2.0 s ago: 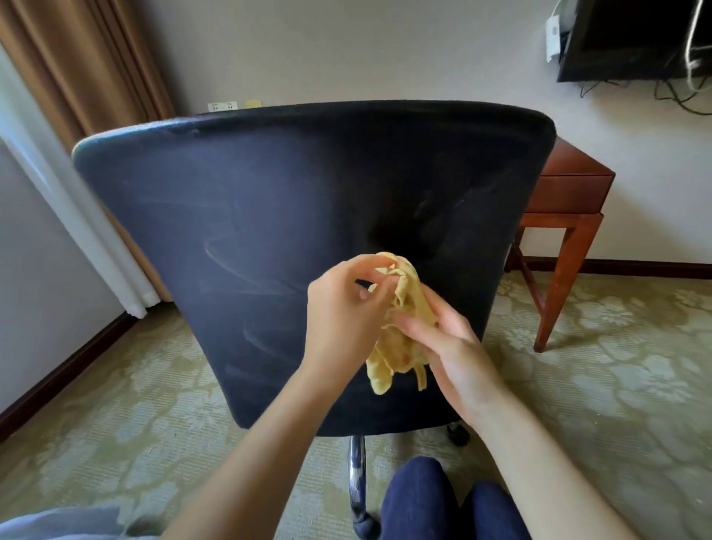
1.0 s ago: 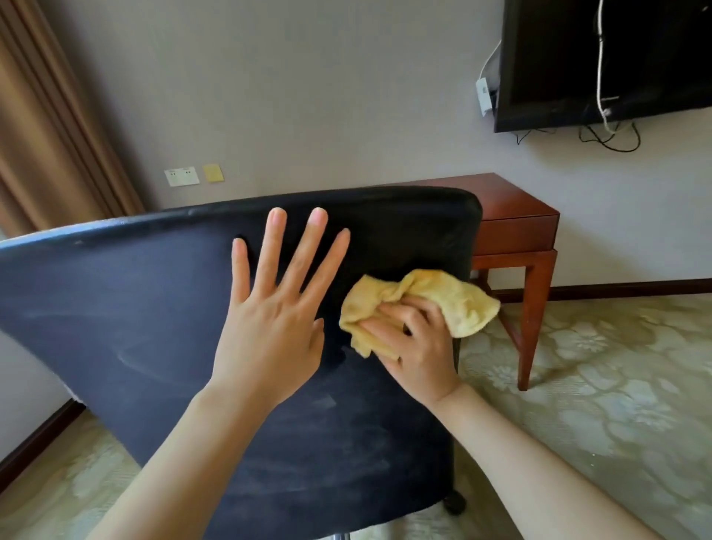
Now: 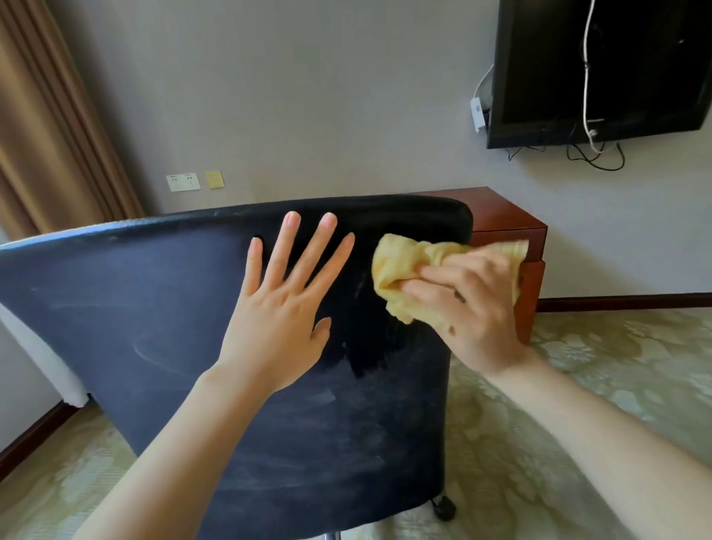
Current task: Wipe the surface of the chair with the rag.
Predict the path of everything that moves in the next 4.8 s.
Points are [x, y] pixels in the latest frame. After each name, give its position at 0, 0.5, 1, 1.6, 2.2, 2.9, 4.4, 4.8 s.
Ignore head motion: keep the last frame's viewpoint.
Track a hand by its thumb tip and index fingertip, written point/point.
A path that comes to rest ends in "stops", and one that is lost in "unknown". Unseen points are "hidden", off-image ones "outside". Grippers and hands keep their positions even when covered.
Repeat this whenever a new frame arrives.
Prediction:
yellow cleaning rag: [434, 274] [418, 271] [409, 340] [355, 281] [375, 398] [314, 269] [211, 334] [320, 406]
black leather swivel chair: [284, 362] [298, 336] [298, 342] [266, 350] [245, 374] [242, 379] [269, 341] [274, 326]
left hand: [323, 318]/[340, 230] [322, 307]/[342, 225] [324, 303]/[352, 227] [256, 300]/[292, 237] [229, 327]/[181, 264] [231, 334]/[176, 268] [158, 420]/[106, 368] [191, 422]/[150, 370]
right hand: [406, 280]/[402, 272] [389, 280]/[374, 275] [407, 346]/[376, 343] [323, 292]/[299, 271] [345, 420]/[336, 423] [307, 266]/[283, 256] [188, 350]/[179, 356] [314, 417]/[302, 421]

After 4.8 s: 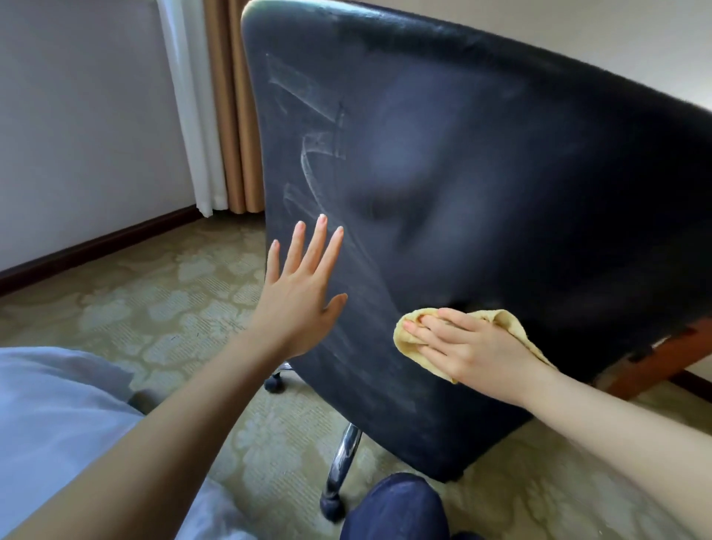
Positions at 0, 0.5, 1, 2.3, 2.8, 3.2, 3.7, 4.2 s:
yellow cleaning rag: [456, 341] [500, 284] [400, 101] [396, 122] [330, 170] [382, 265] [431, 272] [336, 102]
black leather swivel chair: [445, 239] [455, 247] [454, 244] [462, 259] [435, 243] [449, 256] [454, 257] [440, 263]
left hand: [345, 286]/[336, 219] [330, 234]/[307, 153] [314, 224]/[319, 146] [303, 229]/[319, 143] [293, 253]/[309, 183] [291, 249]/[282, 176] [300, 186]/[252, 81] [301, 234]/[262, 98]
right hand: [447, 347]/[429, 343] [478, 279]/[453, 276] [376, 101]/[357, 77] [402, 103]/[366, 107] [317, 183]/[299, 167] [386, 278]/[370, 270] [449, 258]/[414, 259] [331, 83]/[297, 72]

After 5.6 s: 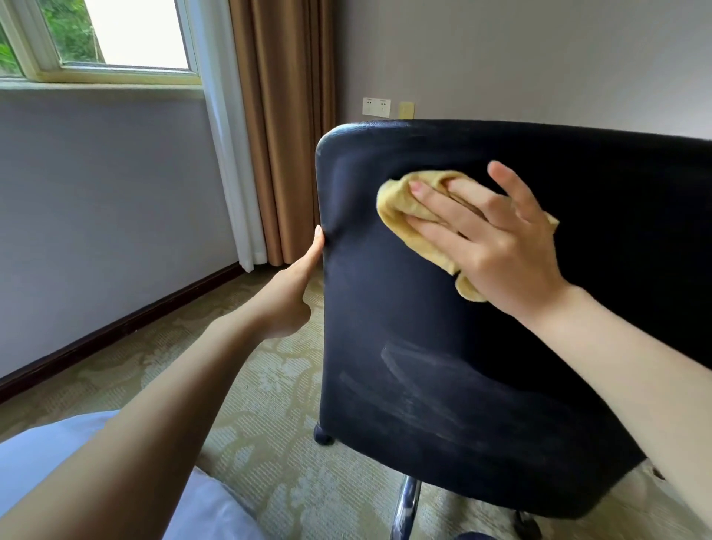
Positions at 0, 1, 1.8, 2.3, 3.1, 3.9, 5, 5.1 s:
yellow cleaning rag: [445, 223] [423, 371] [368, 289] [384, 387] [417, 322] [411, 404] [469, 354] [465, 371]
black leather swivel chair: [501, 317] [486, 291] [464, 279] [447, 270] [478, 277] [467, 279] [485, 271] [483, 274]
left hand: [283, 306]/[319, 223] [333, 315]/[373, 243] [297, 288]/[358, 235] [309, 286]/[346, 227] [335, 305]/[354, 231] [355, 344]/[394, 284] [379, 373]/[423, 317] [383, 376]/[424, 320]
right hand: [456, 217]/[422, 202] [430, 387]/[427, 385] [352, 296]/[345, 288] [393, 402]/[381, 389] [435, 330]/[413, 323] [424, 426]/[416, 420] [417, 355]/[406, 350] [412, 381]/[399, 373]

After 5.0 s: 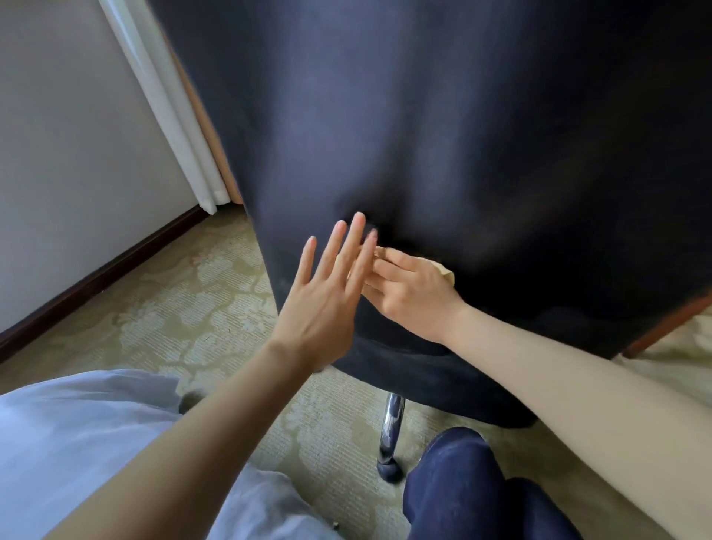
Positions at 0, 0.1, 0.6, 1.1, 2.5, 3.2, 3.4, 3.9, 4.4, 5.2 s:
yellow cleaning rag: [428, 267] [426, 287] [464, 360] [503, 279] [546, 361] [487, 302] [470, 342] [532, 370] [522, 250] [493, 363]
black leather swivel chair: [439, 161] [437, 167] [438, 169] [450, 152] [450, 155] [459, 173] [458, 179] [466, 169] [459, 168] [450, 182]
left hand: [327, 301]/[368, 230] [332, 304]/[371, 234] [346, 302]/[368, 233] [356, 325]/[376, 241] [384, 307]/[365, 225] [411, 322]/[395, 241] [402, 322]/[392, 243] [400, 320]/[392, 242] [392, 321]/[396, 241] [379, 339]/[387, 266]
right hand: [369, 276]/[358, 272] [369, 305]/[355, 298] [471, 373]/[460, 370] [513, 286]/[489, 282] [566, 361]/[544, 362] [478, 314]/[460, 308] [464, 351]/[447, 348] [544, 381]/[529, 385] [544, 253]/[501, 254] [500, 374]/[484, 372]

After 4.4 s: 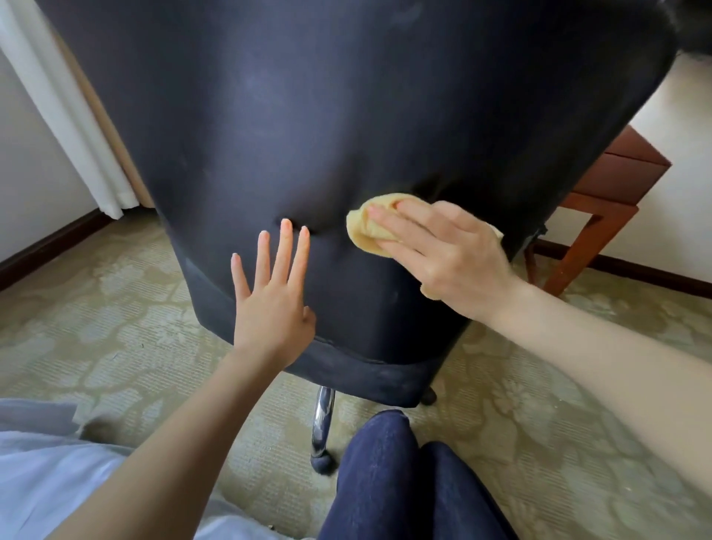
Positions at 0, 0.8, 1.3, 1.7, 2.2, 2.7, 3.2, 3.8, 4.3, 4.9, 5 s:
yellow cleaning rag: [395, 226] [398, 336] [380, 255] [210, 183] [173, 259] [269, 341] [309, 317] [178, 255] [255, 296] [338, 340] [329, 326]
black leather swivel chair: [350, 161] [348, 176] [355, 155] [308, 173] [268, 223] [264, 230] [303, 213] [282, 242] [272, 234] [328, 220] [330, 221]
left hand: [303, 303]/[299, 227] [294, 324]/[295, 252] [290, 319]/[296, 253] [193, 340]/[167, 271] [139, 350]/[111, 291] [209, 338]/[187, 279] [234, 326]/[231, 258] [204, 379]/[184, 323] [223, 345]/[201, 288] [261, 336]/[237, 274] [258, 337]/[237, 273]
right hand: [408, 226]/[382, 231] [403, 344]/[390, 345] [409, 255]/[375, 260] [232, 187]/[206, 189] [183, 282]/[171, 277] [277, 355]/[249, 351] [327, 319]/[312, 316] [190, 267]/[172, 251] [252, 350]/[231, 339] [355, 339]/[348, 338] [347, 328]/[338, 327]

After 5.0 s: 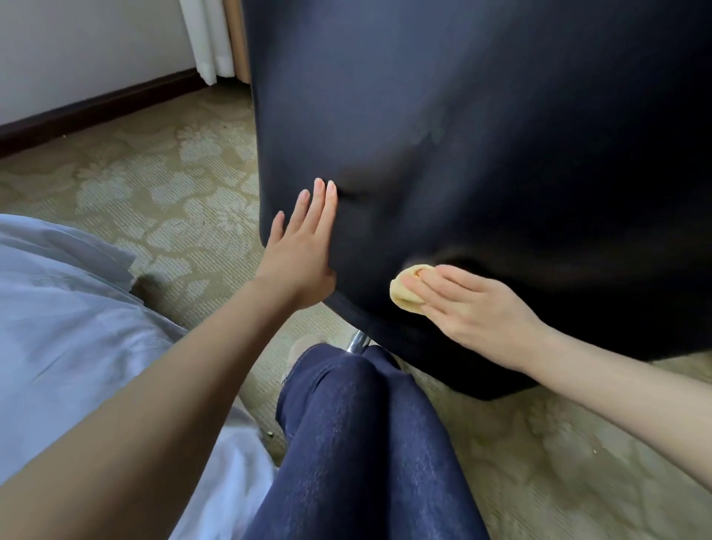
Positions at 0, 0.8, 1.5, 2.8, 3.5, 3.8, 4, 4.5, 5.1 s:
yellow cleaning rag: [414, 288] [324, 285] [434, 320] [488, 351] [436, 369] [438, 374] [460, 356] [441, 264] [262, 154]
black leather swivel chair: [473, 150] [415, 166] [471, 180] [482, 195] [470, 218] [480, 212] [489, 213] [504, 157] [393, 143]
left hand: [326, 267]/[327, 181] [296, 251]/[325, 182] [337, 306]/[375, 240] [345, 316]/[371, 244] [376, 341]/[427, 276] [371, 337]/[425, 275] [357, 332]/[424, 277] [327, 292]/[366, 231] [235, 256]/[224, 197]
right hand: [439, 302]/[424, 293] [336, 303]/[316, 292] [458, 335]/[449, 334] [516, 362]/[499, 361] [455, 393]/[444, 382] [462, 408]/[452, 396] [485, 378]/[474, 376] [462, 277]/[445, 280] [268, 172]/[259, 155]

